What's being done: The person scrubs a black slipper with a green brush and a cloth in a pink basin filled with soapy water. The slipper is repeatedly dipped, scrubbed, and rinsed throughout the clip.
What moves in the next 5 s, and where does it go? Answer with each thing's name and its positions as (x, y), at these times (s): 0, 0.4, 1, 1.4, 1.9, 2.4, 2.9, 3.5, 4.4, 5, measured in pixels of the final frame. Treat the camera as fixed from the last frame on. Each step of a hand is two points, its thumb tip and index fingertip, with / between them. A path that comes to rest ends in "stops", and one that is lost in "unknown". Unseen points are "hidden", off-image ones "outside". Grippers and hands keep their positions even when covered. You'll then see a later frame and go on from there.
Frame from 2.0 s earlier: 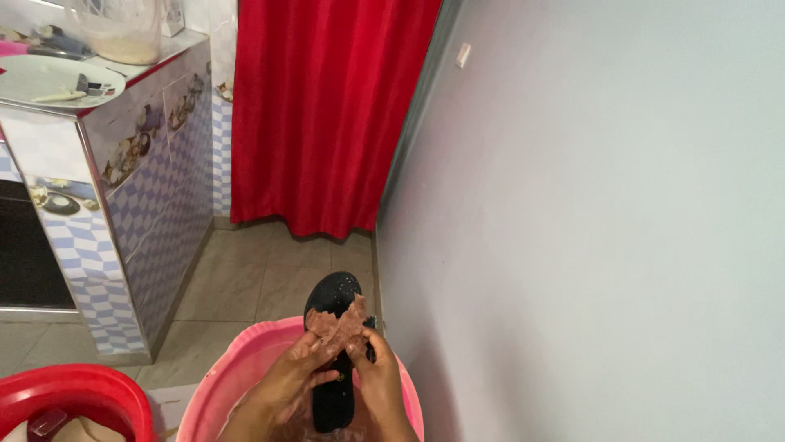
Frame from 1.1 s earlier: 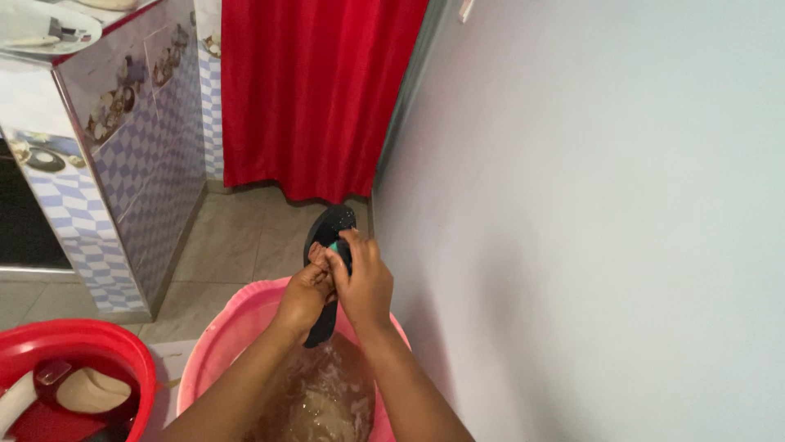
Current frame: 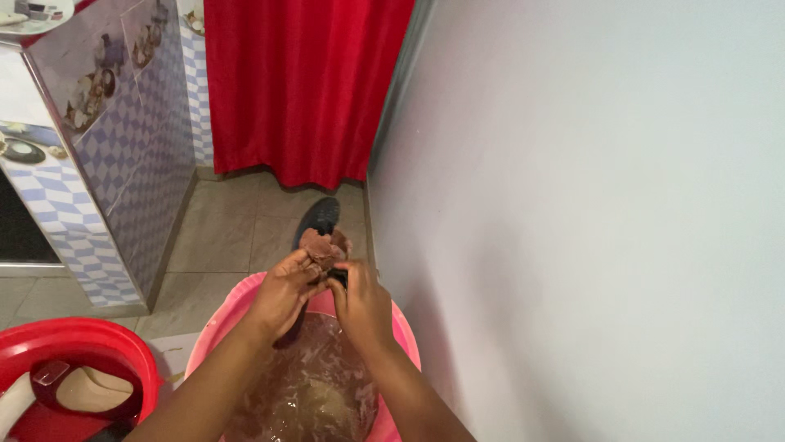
black slipper with brown straps: (312, 264) (323, 253) (314, 290) (325, 282) (320, 315) (315, 342) (290, 382) (290, 390) (300, 369) (316, 353)
green-bristled scrub brush: (339, 277) (352, 244) (349, 332) (353, 305) (351, 329) (344, 372) (309, 417) hidden hidden hidden
cream knitted cloth: (325, 403) (325, 403) hidden hidden hidden hidden hidden (305, 402) (324, 353) (363, 333)
left hand: (318, 266)/(330, 253) (311, 248)/(331, 234) (299, 276)/(314, 251) (325, 303)/(323, 284) (317, 306)/(319, 296) (315, 331)/(319, 325) (294, 376)/(296, 371) (297, 395)/(298, 392) (305, 354)/(314, 356) (323, 354)/(327, 343)
right hand: (330, 277)/(342, 263) (342, 245)/(354, 231) (334, 301)/(337, 279) (331, 303)/(329, 298) (325, 321)/(333, 297) (326, 350)/(331, 332) (331, 393)/(335, 392) (312, 382)/(315, 379) (316, 360)/(336, 337) (373, 322)/(365, 320)

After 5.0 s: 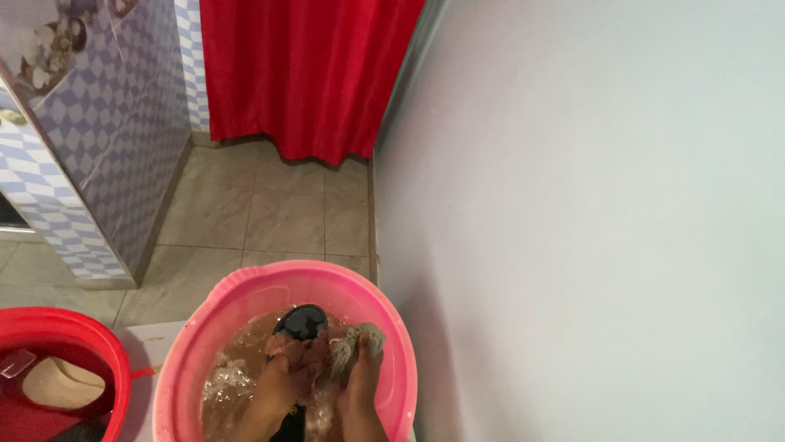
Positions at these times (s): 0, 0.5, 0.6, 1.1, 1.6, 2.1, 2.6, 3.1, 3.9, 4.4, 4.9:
black slipper with brown straps: (298, 366) (301, 350) (308, 351) (309, 341) (304, 308) (296, 305) (292, 328) (312, 319) (317, 332) (322, 339) (318, 334)
cream knitted cloth: (352, 349) (341, 326) (345, 320) (345, 306) (311, 352) (327, 382) (335, 380) (348, 316) (368, 324) (369, 311) (365, 319)
left hand: (306, 367)/(311, 354) (314, 360)/(311, 352) (319, 363)/(318, 353) (320, 336)/(317, 338) (307, 290)/(314, 275) (302, 298)/(314, 276) (298, 308)/(313, 295) (328, 322)/(337, 298) (327, 349)/(324, 348) (327, 349)/(337, 323) (299, 322)/(317, 305)
right hand: (364, 335)/(355, 331) (342, 310)/(354, 297) (350, 300)/(363, 289) (346, 301)/(367, 280) (312, 363)/(321, 333) (342, 385)/(341, 357) (354, 370)/(357, 358) (332, 324)/(364, 296) (389, 296)/(374, 292) (367, 299)/(397, 294) (380, 298)/(373, 288)

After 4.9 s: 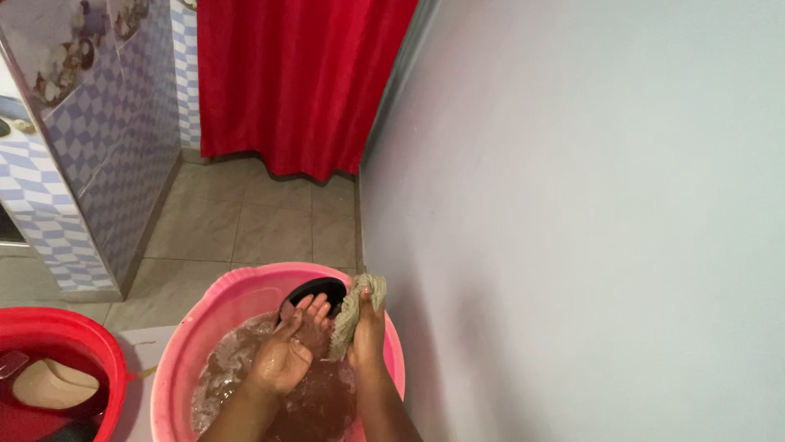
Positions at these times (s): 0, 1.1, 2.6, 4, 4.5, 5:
cream knitted cloth: (356, 309) (344, 288) (346, 316) (337, 325) (335, 324) (333, 303)
left hand: (295, 310)/(311, 296) (317, 294)/(339, 282) (322, 321)/(323, 314) (292, 301)/(307, 305) (295, 333)/(308, 315) (305, 308)/(321, 294)
right hand: (371, 289)/(363, 282) (348, 283)/(374, 274) (371, 281)/(370, 273) (345, 306)/(344, 301) (322, 322)/(330, 298) (314, 319)/(353, 286)

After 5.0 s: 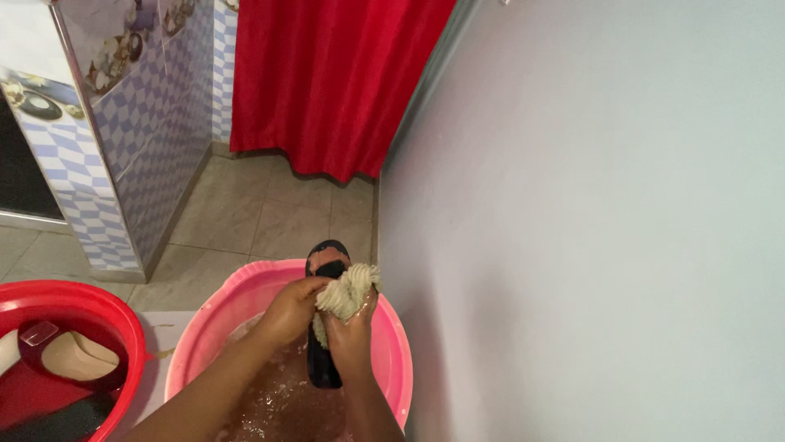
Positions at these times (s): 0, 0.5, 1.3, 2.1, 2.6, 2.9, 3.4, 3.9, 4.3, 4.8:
black slipper with brown straps: (326, 313) (313, 312) (300, 303) (304, 288) (309, 291) (324, 314) (330, 339) (323, 344) (326, 342) (324, 317)
cream knitted cloth: (346, 292) (343, 288) (347, 304) (314, 314) (365, 309) (373, 254) (376, 266) (344, 271) (370, 280) (349, 276)
left hand: (318, 295)/(335, 283) (291, 279)/(324, 284) (283, 290)/(295, 285) (279, 276)/(296, 275) (293, 284)/(307, 262) (321, 294)/(333, 276) (329, 331)/(342, 296) (325, 321)/(342, 301) (326, 331)/(341, 300) (316, 307)/(327, 287)
right hand: (327, 307)/(367, 277) (321, 295)/(357, 266) (352, 298)/(367, 283) (302, 347)/(313, 311) (359, 319)/(377, 291) (361, 268)/(376, 236) (372, 246)/(374, 246) (333, 289)/(359, 257) (378, 249)/(366, 251) (330, 282)/(354, 264)

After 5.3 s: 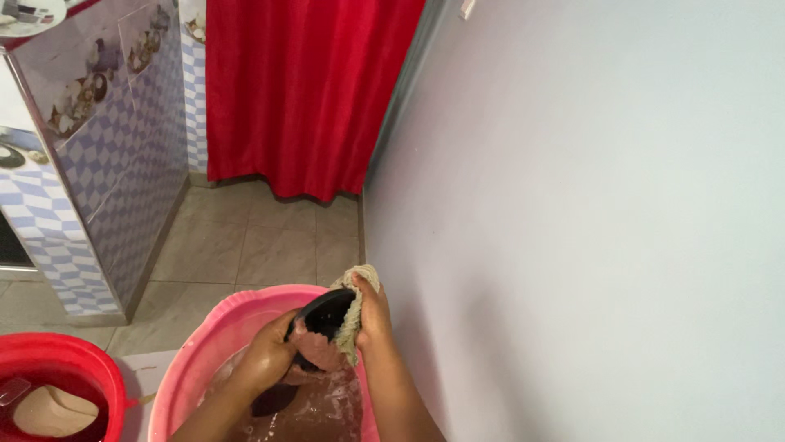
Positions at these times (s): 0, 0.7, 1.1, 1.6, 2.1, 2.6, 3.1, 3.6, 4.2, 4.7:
black slipper with brown straps: (309, 346) (284, 304) (295, 299) (288, 284) (323, 291) (321, 332) (324, 347) (315, 348) (313, 352) (299, 327)
cream knitted cloth: (355, 302) (316, 349) (338, 331) (310, 337) (319, 364) (365, 295) (354, 284) (354, 286) (337, 295) (340, 316)
left hand: (306, 326)/(314, 309) (264, 279)/(270, 261) (278, 301)/(293, 292) (272, 296)/(292, 294) (301, 285)/(323, 285) (326, 321)/(338, 337) (281, 312)/(292, 293) (311, 342)/(317, 319) (325, 349)/(333, 315) (286, 298)/(300, 300)
right hand: (356, 273)/(355, 270) (301, 356)/(328, 319) (327, 326)/(353, 309) (290, 364)/(310, 334) (342, 311)/(318, 302) (364, 285)/(363, 266) (335, 281)/(351, 267) (335, 286)/(359, 261) (334, 272)/(344, 268) (364, 289)/(356, 291)

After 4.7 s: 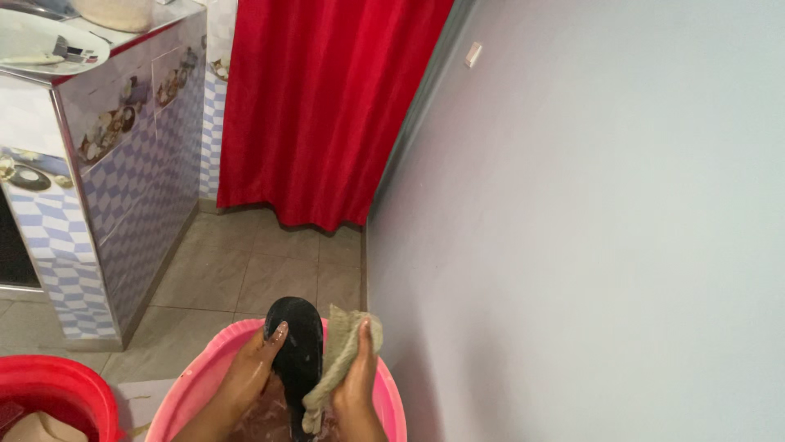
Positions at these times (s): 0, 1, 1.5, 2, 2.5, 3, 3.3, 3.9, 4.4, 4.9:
black slipper with brown straps: (297, 363) (294, 345) (305, 327) (314, 341) (320, 325) (310, 333) (300, 346) (305, 383) (286, 375) (286, 419)
cream knitted cloth: (339, 352) (334, 379) (328, 374) (361, 362) (309, 371) (315, 404) (303, 409) (323, 363) (270, 414) (302, 362)
left hand: (285, 333)/(299, 335) (258, 297)/(268, 288) (299, 349)/(316, 349) (282, 356)/(306, 360) (291, 350)/(314, 351) (287, 349)/(301, 350) (280, 360)/(301, 361) (291, 384)/(306, 394) (263, 408)/(281, 404) (267, 415)/(285, 418)
right hand: (364, 325)/(356, 326) (316, 374)/(342, 352) (310, 377)/(345, 352) (359, 350)/(373, 339) (292, 378)/(305, 349) (310, 405)/(315, 384) (304, 407)/(329, 366) (324, 358)/(344, 337) (271, 426)/(282, 382) (311, 348)/(313, 322)

